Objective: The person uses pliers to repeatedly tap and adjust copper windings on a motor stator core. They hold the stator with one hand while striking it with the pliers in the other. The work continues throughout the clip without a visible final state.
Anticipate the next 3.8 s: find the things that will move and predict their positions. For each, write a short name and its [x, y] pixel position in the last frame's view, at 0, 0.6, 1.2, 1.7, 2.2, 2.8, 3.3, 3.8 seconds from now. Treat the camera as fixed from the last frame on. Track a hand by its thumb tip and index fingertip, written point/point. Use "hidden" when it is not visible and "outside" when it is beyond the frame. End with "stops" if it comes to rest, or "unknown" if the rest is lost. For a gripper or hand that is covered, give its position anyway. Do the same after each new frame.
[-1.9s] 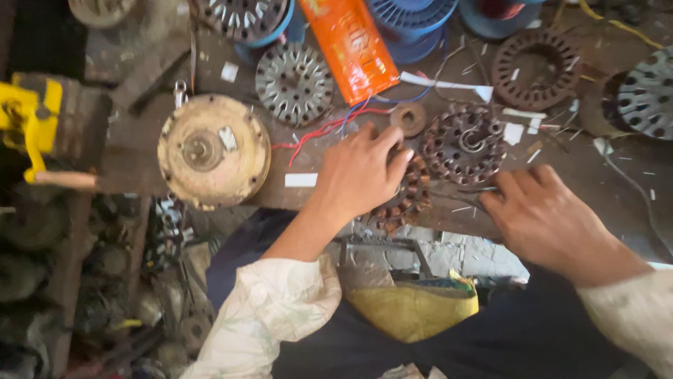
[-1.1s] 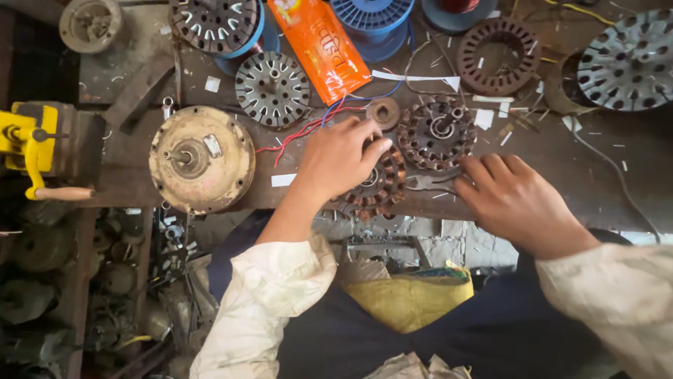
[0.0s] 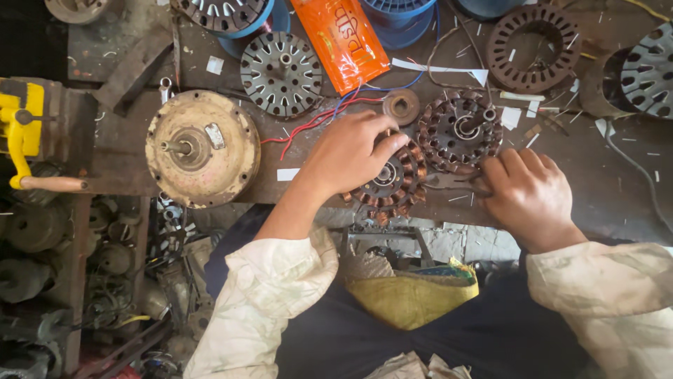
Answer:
copper-wound stator core: [384, 176] [386, 181] [385, 182] [386, 181] [386, 178] [395, 181] [375, 182] [391, 189]
metal pliers: [471, 183] [472, 204] [464, 204] [460, 202] [462, 195] [476, 203] [445, 206] [473, 212]
left hand: [405, 139]/[394, 132] [407, 142]/[401, 137] [409, 144]/[400, 136] [410, 140]/[398, 138] [411, 140]/[399, 134] [421, 150]/[402, 145] [419, 163]/[405, 150] [416, 147]/[407, 142]
right hand: [480, 183]/[490, 173] [494, 213]/[500, 190] [497, 222]/[483, 195] [487, 220]/[492, 214] [486, 215]/[490, 213] [467, 206]/[491, 191] [457, 209]/[460, 194] [501, 230]/[495, 213]

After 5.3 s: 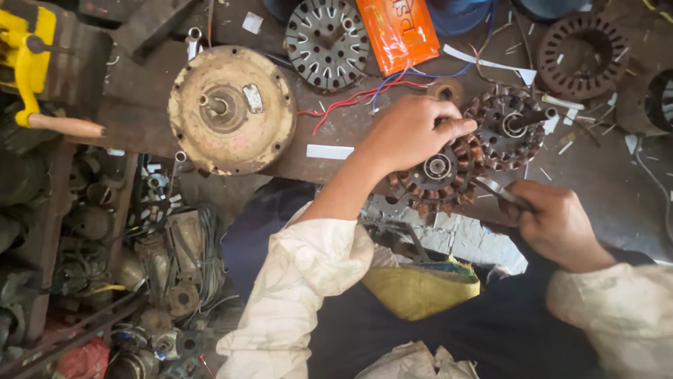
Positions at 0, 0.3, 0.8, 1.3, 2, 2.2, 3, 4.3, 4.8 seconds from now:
copper-wound stator core: [436, 168] [431, 166] [437, 157] [432, 154] [432, 155] [435, 160] [444, 159] [442, 156] [450, 160]
metal pliers: [505, 196] [489, 203] [473, 207] [514, 214] [509, 181] [516, 181] [527, 187] [515, 192] [531, 192]
left hand: [476, 127]/[460, 120] [475, 136]/[455, 125] [476, 133]/[462, 102] [457, 126]/[455, 107] [462, 128]/[459, 105] [463, 132]/[464, 109] [475, 137]/[467, 117] [472, 129]/[467, 108] [487, 127]/[477, 107]
right hand: [528, 211]/[508, 201] [510, 222]/[487, 202] [496, 224]/[478, 210] [533, 241]/[523, 213] [543, 206]/[548, 202] [527, 193]/[522, 175] [559, 221]/[546, 197] [523, 199]/[539, 189] [562, 229]/[550, 195]

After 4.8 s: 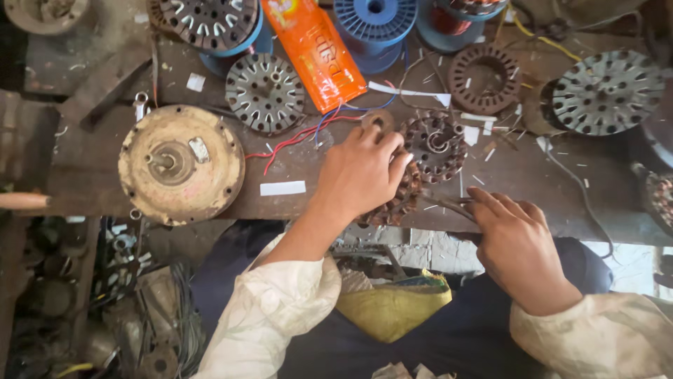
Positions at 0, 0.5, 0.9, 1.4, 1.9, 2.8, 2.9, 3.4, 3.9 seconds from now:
left hand: [409, 157]/[399, 141] [401, 159]/[394, 149] [404, 157]/[390, 146] [400, 158]/[388, 143] [395, 170]/[390, 152] stops
right hand: [489, 233]/[473, 205] [474, 229]/[472, 217] [474, 221]/[474, 214] [485, 221]/[469, 195] [479, 213]/[476, 202] [450, 214]/[462, 214] [464, 222]/[475, 207] [495, 228]/[477, 196] [482, 229]/[483, 222]

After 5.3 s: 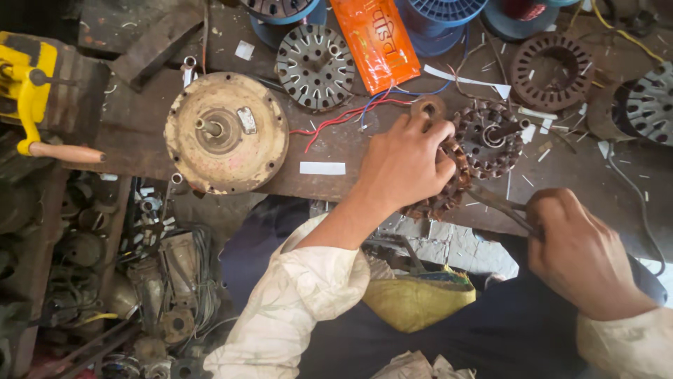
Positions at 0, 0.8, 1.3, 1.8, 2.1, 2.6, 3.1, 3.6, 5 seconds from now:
metal pliers: [510, 208] [513, 213] [514, 213] [508, 206] [504, 217] [487, 217] [498, 214] [541, 244] [499, 202]
left hand: [446, 159]/[447, 131] [450, 162]/[452, 137] [464, 163]/[459, 144] [467, 159]/[455, 151] [467, 156]/[458, 155] [445, 147]/[447, 138] stops
right hand: [534, 231]/[536, 210] [536, 232]/[532, 220] [503, 231]/[520, 202] [510, 218]/[523, 206] [501, 226]/[511, 220] [473, 230]/[487, 225] [528, 246]/[507, 218] [506, 268]/[503, 264] [530, 220]/[529, 213]

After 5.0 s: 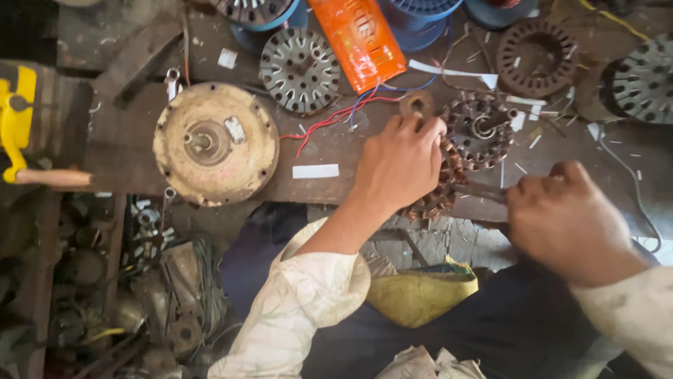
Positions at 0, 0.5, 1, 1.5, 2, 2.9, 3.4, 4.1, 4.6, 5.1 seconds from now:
copper-wound stator core: [425, 177] [425, 181] [426, 184] [414, 179] [414, 178] [402, 187] [398, 187] [402, 180] stops
metal pliers: [494, 194] [499, 192] [504, 190] [470, 195] [449, 248] [524, 185] [554, 194] [490, 212] [475, 209] [470, 205]
left hand: [435, 147]/[435, 134] [439, 147]/[435, 139] [438, 146]/[434, 138] [426, 139]/[428, 135] [436, 143]/[429, 129] [422, 155]/[409, 135] [416, 153]/[401, 137] [415, 146]/[405, 130] stops
right hand: [526, 209]/[525, 202] [524, 214]/[526, 206] [503, 199]/[525, 187] [453, 206]/[456, 201] [446, 251]/[442, 233] [509, 195]/[497, 200] [503, 217]/[501, 213] [470, 221]/[483, 223] [482, 227]/[478, 212] [473, 229]/[480, 214]

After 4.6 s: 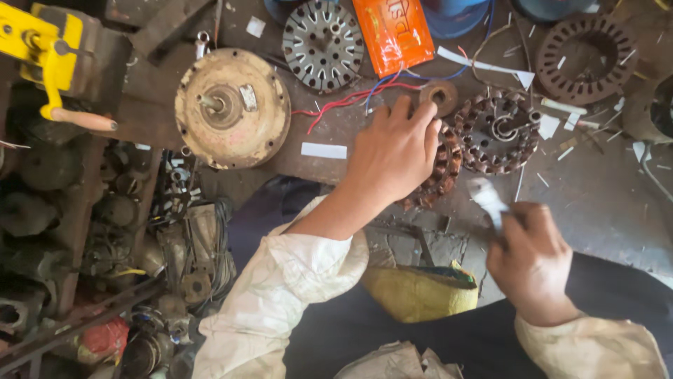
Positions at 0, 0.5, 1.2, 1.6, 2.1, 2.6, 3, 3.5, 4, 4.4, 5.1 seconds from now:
metal pliers: [495, 210] [490, 205] [496, 218] [502, 237] [493, 220] [473, 205] [492, 194] [488, 197] [489, 199] [511, 195] [509, 182]
left hand: [436, 129]/[429, 108] [437, 130]/[428, 114] [439, 132]/[431, 115] [438, 130]/[434, 118] [439, 123]/[437, 114] [441, 125]/[440, 114] [440, 128]/[437, 116] [442, 134]/[437, 120] [443, 133]/[435, 116] [444, 129]/[429, 116] [447, 128]/[426, 111]
right hand: [500, 230]/[497, 213] [489, 231]/[500, 216] [493, 235]/[493, 205] [486, 232]/[506, 228] [485, 230]/[492, 222] [478, 233]/[478, 220] [510, 232]/[502, 195] [520, 234]/[504, 197] [522, 233]/[526, 211] [535, 213]/[518, 190] [546, 198]/[543, 173]

